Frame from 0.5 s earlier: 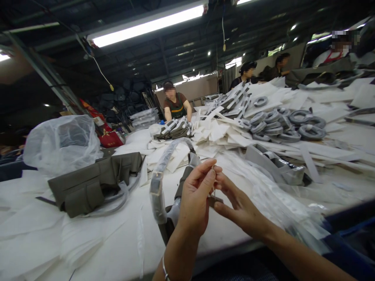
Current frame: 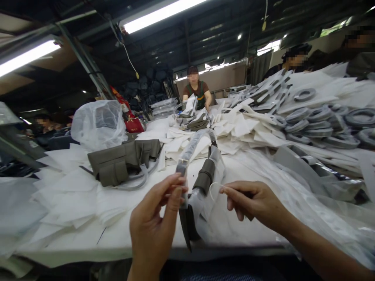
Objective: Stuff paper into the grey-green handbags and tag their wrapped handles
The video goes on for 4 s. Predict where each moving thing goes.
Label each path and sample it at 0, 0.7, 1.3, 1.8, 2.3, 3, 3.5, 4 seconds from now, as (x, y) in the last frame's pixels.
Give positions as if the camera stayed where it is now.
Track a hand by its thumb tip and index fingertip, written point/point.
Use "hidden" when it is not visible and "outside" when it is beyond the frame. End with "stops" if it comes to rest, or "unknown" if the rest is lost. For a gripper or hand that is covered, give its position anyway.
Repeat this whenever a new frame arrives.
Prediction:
brown hang tag with string: (247, 195) (203, 193) (180, 200) (181, 204) (172, 211) (179, 228) (207, 228) (187, 221)
left hand: (179, 190)/(176, 175) (167, 182)/(170, 173) (169, 203)/(164, 182) (171, 212)/(176, 195) (165, 220)/(156, 201) (170, 247)/(170, 244) (218, 271)/(212, 247) (176, 216)/(181, 210)
right hand: (224, 192)/(222, 200) (201, 198)/(195, 185) (183, 204)/(174, 196) (184, 208)/(165, 179) (184, 196)/(176, 185) (179, 204)/(178, 201) (195, 196)/(191, 200) (195, 217)/(183, 201)

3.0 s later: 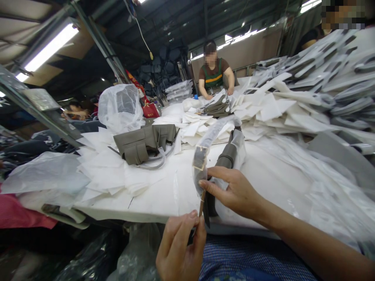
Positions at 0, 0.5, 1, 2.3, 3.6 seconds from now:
brown hang tag with string: (202, 203) (230, 207) (207, 199) (218, 185) (221, 179)
left hand: (194, 218)/(196, 215) (243, 245)/(238, 224) (196, 194)/(201, 189) (205, 183)/(207, 181) (205, 179)/(204, 178)
right hand: (201, 182)/(200, 180) (217, 177)/(211, 181) (215, 197)/(204, 181) (210, 189)/(213, 179) (214, 179)/(216, 182)

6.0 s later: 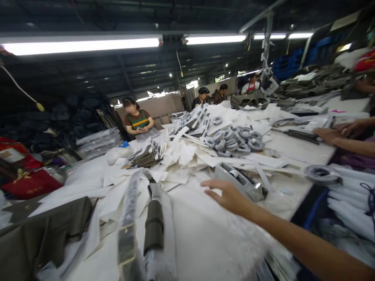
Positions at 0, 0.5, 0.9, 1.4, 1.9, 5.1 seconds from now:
grey-green handbag with wrapped handle: (151, 230) (151, 230) (151, 230) (151, 230) (150, 256) (144, 242)
coiled wrapped shoulder strap: hidden (226, 151) (219, 142) (155, 195) (139, 203) (126, 223)
right hand: (206, 191)/(201, 186) (217, 148)/(219, 147) (221, 142)/(225, 146) (163, 186)/(161, 189) (138, 220)/(140, 218) (225, 152)/(223, 152)

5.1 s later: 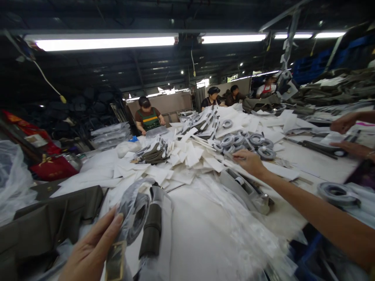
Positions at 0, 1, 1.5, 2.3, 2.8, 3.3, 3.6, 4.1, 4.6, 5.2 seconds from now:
grey-green handbag with wrapped handle: (149, 234) (126, 257) (134, 264) (129, 273) (131, 272) (131, 269) (131, 274) (128, 278) outside outside
coiled wrapped shoulder strap: (137, 216) (126, 198) (133, 209) (128, 212) (128, 213) (129, 211) (130, 211) (136, 205) stops
white and brown paper strip: (233, 157) (195, 206) (197, 199) (182, 200) (195, 209) (188, 208) (154, 216) (146, 214) (142, 218) (137, 222)
white paper strip: hidden (199, 210) (199, 200) (189, 206) (196, 211) (203, 211) stops
left hand: (123, 219)/(120, 207) (115, 196)/(121, 184) (121, 215)/(128, 197) (118, 215)/(122, 198) (116, 216)/(120, 199) (117, 215)/(122, 198) (120, 215)/(124, 198) (127, 217)/(129, 198) (126, 221)/(129, 202) (119, 217)/(100, 197)
right hand: (234, 158)/(231, 158) (188, 201)/(186, 199) (200, 201)/(203, 203) (185, 205)/(187, 207) (200, 202)/(202, 206) (195, 209)/(193, 210) (161, 221)/(164, 219) (133, 218)/(130, 217) (128, 212)/(123, 217) (133, 206)/(126, 215)

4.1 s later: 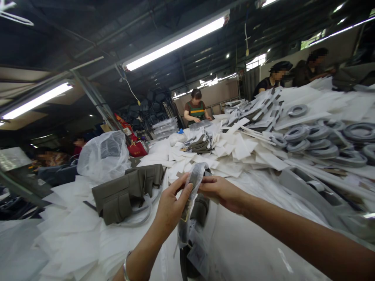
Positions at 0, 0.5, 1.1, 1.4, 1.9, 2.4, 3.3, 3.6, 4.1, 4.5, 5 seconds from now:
grey-green handbag with wrapped handle: (196, 222) (193, 222) (193, 222) (191, 225) (193, 227) (204, 212) (201, 216) (202, 209) (201, 213) (200, 218) (199, 223)
coiled wrapped shoulder strap: (197, 178) (197, 176) (195, 177) (195, 177) (197, 175) (196, 173) (199, 177) (194, 178) (198, 177) (202, 176) (207, 175)
white and brown paper strip: (205, 186) (202, 188) (199, 190) (194, 191) (189, 184) (191, 183) (192, 189) (188, 189) (193, 189) (198, 189) (203, 188)
piece of clear tape: hidden hidden hidden hidden hidden hidden hidden hidden (372, 206) (370, 227) (217, 200)
left hand: (192, 184)/(190, 173) (191, 186)/(192, 174) (188, 182)/(172, 168) (190, 185)/(184, 176) (186, 188)/(190, 185) (191, 193)/(185, 179) (195, 190)/(184, 179) (191, 190)/(180, 179) unknown
right hand: (197, 185)/(193, 185) (195, 180)/(188, 184) (197, 177)/(191, 183) (195, 189)/(187, 182) (195, 183)/(193, 185) (190, 186)/(194, 188) (213, 188)/(207, 182) (322, 187)/(323, 187) outside/(372, 209) (371, 229)/(370, 235) (220, 197)/(219, 203)

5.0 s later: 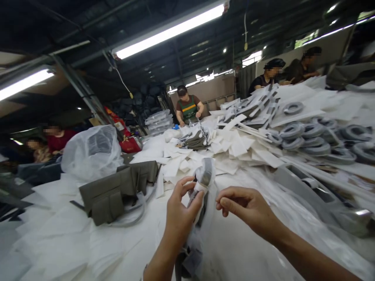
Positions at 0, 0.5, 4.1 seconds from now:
grey-green handbag with wrapped handle: (196, 226) (191, 236) (121, 186)
piece of clear tape: (216, 202) (200, 191) hidden
left hand: (200, 192)/(192, 180) (198, 196)/(190, 183) (92, 167)/(92, 166)
right hand: (219, 199)/(218, 205) (202, 192)/(208, 202) (227, 236)/(221, 214)

